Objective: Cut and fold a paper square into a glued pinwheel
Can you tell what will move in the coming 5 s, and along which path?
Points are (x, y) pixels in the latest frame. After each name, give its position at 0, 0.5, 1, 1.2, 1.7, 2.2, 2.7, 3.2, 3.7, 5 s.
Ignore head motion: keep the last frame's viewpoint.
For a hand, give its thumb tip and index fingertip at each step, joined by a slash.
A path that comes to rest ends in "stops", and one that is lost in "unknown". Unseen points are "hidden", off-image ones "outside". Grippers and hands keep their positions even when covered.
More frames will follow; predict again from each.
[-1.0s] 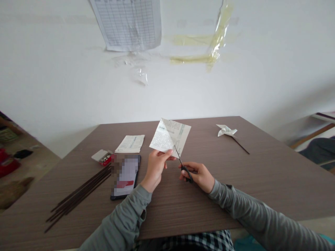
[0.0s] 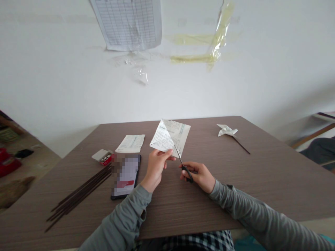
printed paper square: (171, 137) (171, 138) (169, 140) (169, 140) (170, 140) (171, 140) (172, 140) (172, 140) (169, 139) (179, 156)
black-handled scissors: (183, 166) (183, 165) (182, 167) (182, 167) (182, 167) (182, 166) (182, 166) (182, 166) (182, 167) (195, 153)
left hand: (175, 149)/(170, 150) (176, 151)/(172, 150) (175, 146)/(168, 150) (175, 146)/(167, 151) (176, 147)/(167, 151) (177, 148)/(166, 154) (177, 148)/(169, 152) (178, 148)/(169, 152) (174, 148)/(166, 152) (180, 160)/(175, 161)
right hand: (176, 172)/(177, 170) (176, 170)/(177, 169) (174, 173)/(176, 172) (174, 172)/(176, 171) (175, 173)/(175, 171) (175, 172)/(175, 170) (175, 172)/(176, 170) (175, 172)/(176, 170) (175, 174)/(175, 172) (191, 156)/(191, 150)

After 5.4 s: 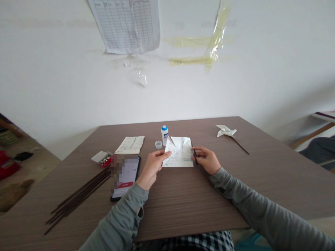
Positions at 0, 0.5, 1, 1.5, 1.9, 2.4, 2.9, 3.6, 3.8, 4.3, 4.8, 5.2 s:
printed paper square: (178, 152) (179, 144) (179, 145) (179, 144) (168, 139) (164, 136) stops
black-handled scissors: (195, 154) (196, 151) (193, 154) (192, 153) (193, 156) (187, 160) (182, 165) (181, 168) stops
left hand: (176, 152)/(171, 155) (180, 156)/(177, 155) (184, 157)/(179, 156) (184, 158)/(178, 156) (176, 153)/(170, 153) (173, 150)/(167, 152) (173, 149)/(167, 151) stops
right hand: (189, 157)/(190, 151) (188, 154)/(192, 148) (185, 157)/(189, 151) (185, 157)/(188, 151) (186, 156)/(187, 151) (181, 163)/(181, 161) (176, 173)/(175, 167) (176, 177)/(174, 170) stops

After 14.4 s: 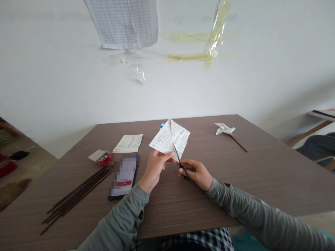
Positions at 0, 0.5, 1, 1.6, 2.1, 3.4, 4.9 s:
printed paper square: (171, 139) (171, 139) (166, 137) (174, 143) (179, 147) (179, 141) (169, 141)
black-handled scissors: (181, 164) (181, 164) (182, 165) (197, 146) (195, 151) (194, 150) (187, 152)
left hand: (177, 153)/(170, 152) (176, 153)/(170, 150) (173, 151)/(167, 148) (174, 151)/(169, 153) (175, 151)/(171, 154) (182, 155)/(177, 154) (178, 154)/(173, 154)
right hand: (173, 173)/(174, 167) (172, 172)/(175, 170) (174, 171)/(176, 170) (191, 149)/(192, 144) (190, 154)/(191, 148) (184, 154)/(191, 149) (180, 156)/(182, 152)

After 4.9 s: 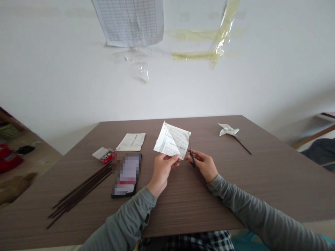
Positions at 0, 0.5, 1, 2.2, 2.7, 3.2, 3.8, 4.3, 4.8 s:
printed paper square: (173, 141) (164, 134) (161, 132) (164, 134) stops
black-handled scissors: (191, 153) (187, 160) (183, 165) stops
left hand: (182, 155)/(176, 155) (173, 147)/(166, 149) (173, 146)/(166, 147) (176, 148)/(168, 148) (176, 147)/(168, 148) stops
right hand: (184, 157)/(185, 152) (183, 165)/(180, 162) (178, 173)/(176, 167) stops

